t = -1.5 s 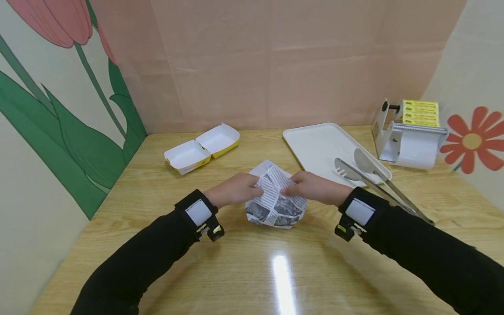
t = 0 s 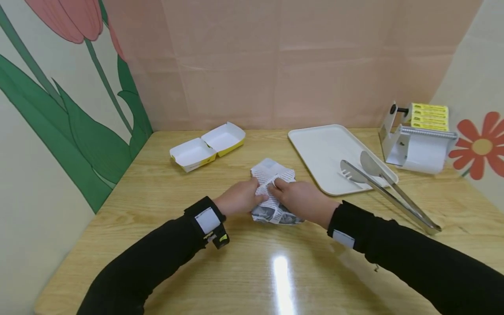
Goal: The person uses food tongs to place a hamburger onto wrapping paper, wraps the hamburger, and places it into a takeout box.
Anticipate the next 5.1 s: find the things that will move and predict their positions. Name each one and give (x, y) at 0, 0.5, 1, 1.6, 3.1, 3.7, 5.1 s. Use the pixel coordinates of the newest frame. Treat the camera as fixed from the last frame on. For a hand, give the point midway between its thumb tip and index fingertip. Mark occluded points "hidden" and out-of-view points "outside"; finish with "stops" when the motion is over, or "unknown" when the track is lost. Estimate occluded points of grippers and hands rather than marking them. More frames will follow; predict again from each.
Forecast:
hamburger wrapped in newsprint-patterned paper: (274, 198) (276, 206) (275, 207) (280, 205) (280, 212) (282, 209) (278, 206)
left hand: (276, 194) (279, 195) (281, 201) (284, 202) (283, 210) (288, 213) (283, 200)
right hand: (289, 192) (289, 197) (288, 198) (300, 191) (336, 202) (321, 183) (279, 177)

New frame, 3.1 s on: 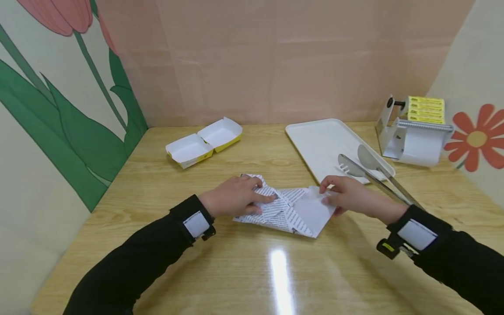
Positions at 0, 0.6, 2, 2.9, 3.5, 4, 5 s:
hamburger wrapped in newsprint-patterned paper: (279, 208) (280, 205) (277, 202) (278, 202) (278, 206) (266, 198) (267, 200)
left hand: (281, 206) (286, 208) (281, 196) (284, 202) (289, 208) (277, 182) (275, 178)
right hand: (334, 197) (320, 178) (277, 173) (288, 187) (287, 197) (294, 202) (292, 200)

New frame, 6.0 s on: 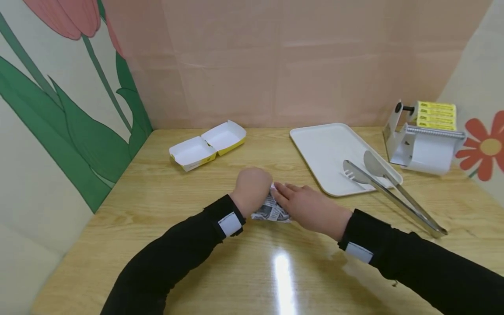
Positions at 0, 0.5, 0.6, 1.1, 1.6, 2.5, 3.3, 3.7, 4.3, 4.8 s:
hamburger wrapped in newsprint-patterned paper: (271, 208) (269, 204) (268, 204) (268, 203) (269, 210) (285, 198) stops
left hand: (277, 185) (273, 189) (271, 188) (263, 194) (293, 196) (295, 199) (300, 198) (300, 201) (295, 198) (294, 200)
right hand: (295, 204) (295, 202) (296, 202) (293, 202) (294, 201) (319, 181) (314, 183) (312, 178) (315, 182) (310, 184)

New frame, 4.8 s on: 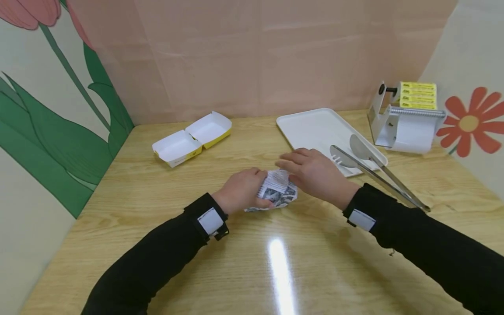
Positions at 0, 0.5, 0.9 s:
right hand: (298, 173) (300, 206) unknown

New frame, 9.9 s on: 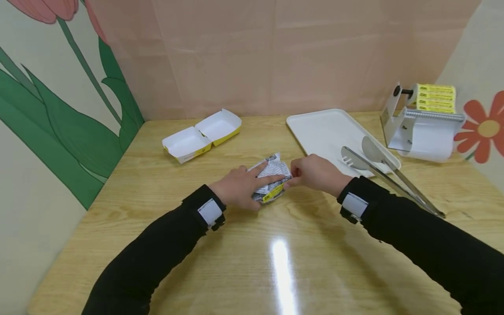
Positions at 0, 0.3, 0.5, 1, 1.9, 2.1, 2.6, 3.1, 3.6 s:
hamburger wrapped in newsprint-patterned paper: (272, 178) (272, 177) (272, 176) (274, 176) (264, 181) (263, 182) (264, 182) (273, 188) (292, 199)
white and yellow clamshell takeout box: (202, 136) (202, 136) (202, 136) (202, 136) (202, 133) (201, 134) (200, 135) (210, 153) (221, 162)
yellow sticker label: (273, 193) (273, 193) (273, 193) (277, 190) (278, 192) (276, 192) (276, 194) (280, 201) (304, 212)
left hand: (285, 191) (286, 190) (291, 190) (292, 186) (227, 148) (218, 146) (213, 152) (206, 164) (208, 168)
right hand: (304, 184) (304, 184) (305, 184) (306, 186) (292, 180) (287, 185) (283, 186) (292, 190) (315, 201)

